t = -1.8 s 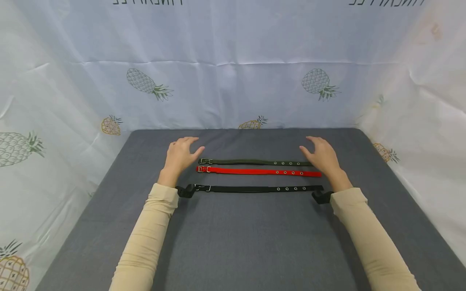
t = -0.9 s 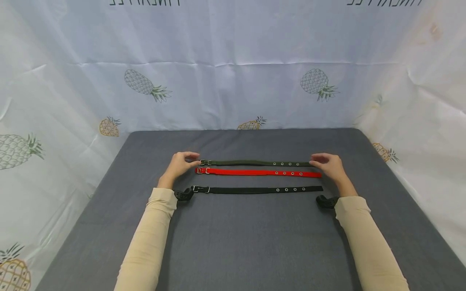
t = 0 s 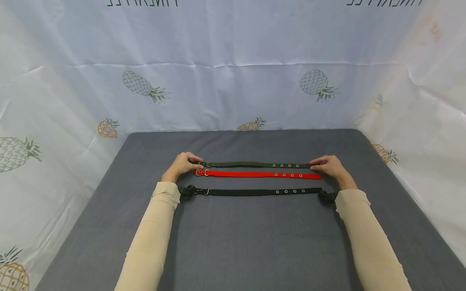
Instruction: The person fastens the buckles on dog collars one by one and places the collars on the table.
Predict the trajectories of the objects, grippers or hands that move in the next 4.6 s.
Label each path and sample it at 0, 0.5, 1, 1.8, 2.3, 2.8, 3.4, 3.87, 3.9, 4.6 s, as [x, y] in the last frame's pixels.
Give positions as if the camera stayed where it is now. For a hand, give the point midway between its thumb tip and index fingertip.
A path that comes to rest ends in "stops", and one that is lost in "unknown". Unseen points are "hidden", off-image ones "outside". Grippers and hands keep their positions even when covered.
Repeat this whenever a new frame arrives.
olive green dog collar: [256, 164] [255, 164] [255, 159] [253, 152] [253, 152] [252, 162] [253, 172] [254, 172] [254, 173] [254, 182]
left hand: [201, 165] [200, 165] [199, 159] [193, 150] [194, 146] [199, 147] [212, 148] [222, 149] stops
right hand: [313, 167] [314, 166] [315, 161] [316, 155] [316, 151] [308, 145] [290, 146] [281, 148] [280, 149] [269, 154]

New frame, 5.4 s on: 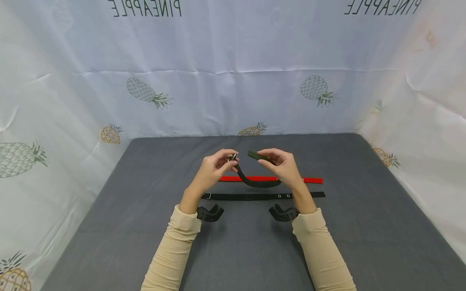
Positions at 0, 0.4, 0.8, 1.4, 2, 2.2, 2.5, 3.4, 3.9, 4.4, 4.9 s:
olive green dog collar: [256, 184] [254, 183] [253, 185] [254, 188] [254, 191] [254, 192] [254, 192] [242, 195] [238, 191] [238, 183] [238, 185]
left hand: [237, 160] [239, 166] [242, 169] [245, 170] [243, 167] [244, 167] [246, 169] [249, 171] [248, 169] stops
right hand: [259, 159] [253, 165] [250, 167] [246, 167] [246, 167] [247, 168] [248, 165] [261, 152] [252, 161] [251, 167] [249, 167]

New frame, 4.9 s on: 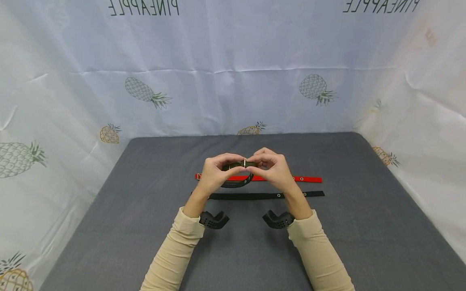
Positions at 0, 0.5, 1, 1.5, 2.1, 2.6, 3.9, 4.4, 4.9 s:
olive green dog collar: [237, 184] [239, 185] [245, 191] [246, 190] [247, 190] [249, 188] [250, 185] [252, 186] [248, 187]
left hand: [243, 166] [243, 164] [244, 166] [242, 164] [236, 160] [227, 154] [225, 151] [228, 152] [240, 158]
right hand: [247, 167] [244, 166] [246, 165] [247, 164] [248, 164] [250, 161] [249, 162] [254, 159] [251, 159]

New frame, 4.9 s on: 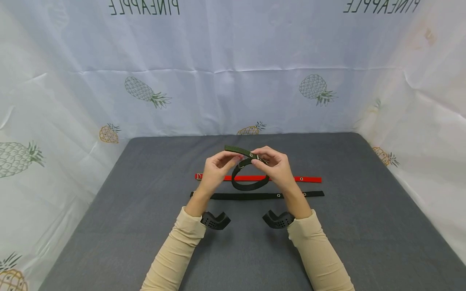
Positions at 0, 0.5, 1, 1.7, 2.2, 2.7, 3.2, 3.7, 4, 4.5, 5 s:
left hand: [240, 158] [244, 165] [244, 166] [244, 168] [244, 171] [240, 168] [243, 168] stops

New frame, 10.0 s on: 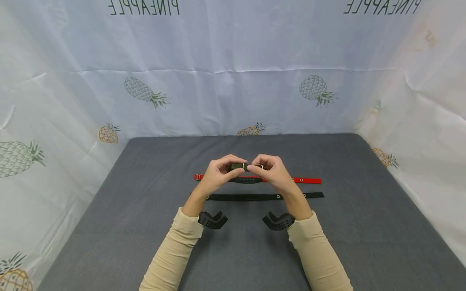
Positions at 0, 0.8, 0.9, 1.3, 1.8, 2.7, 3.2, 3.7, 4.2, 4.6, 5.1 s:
olive green dog collar: [245, 179] [243, 181] [243, 182] [244, 177] [244, 170] [248, 157] [249, 156] [246, 152] [248, 155] stops
left hand: [245, 169] [239, 164] [239, 164] [238, 164] [226, 156] [217, 154] stops
right hand: [250, 171] [255, 167] [255, 168] [254, 171] [255, 169] [256, 160] [254, 160] [247, 160] [245, 163] [244, 164] [243, 168]

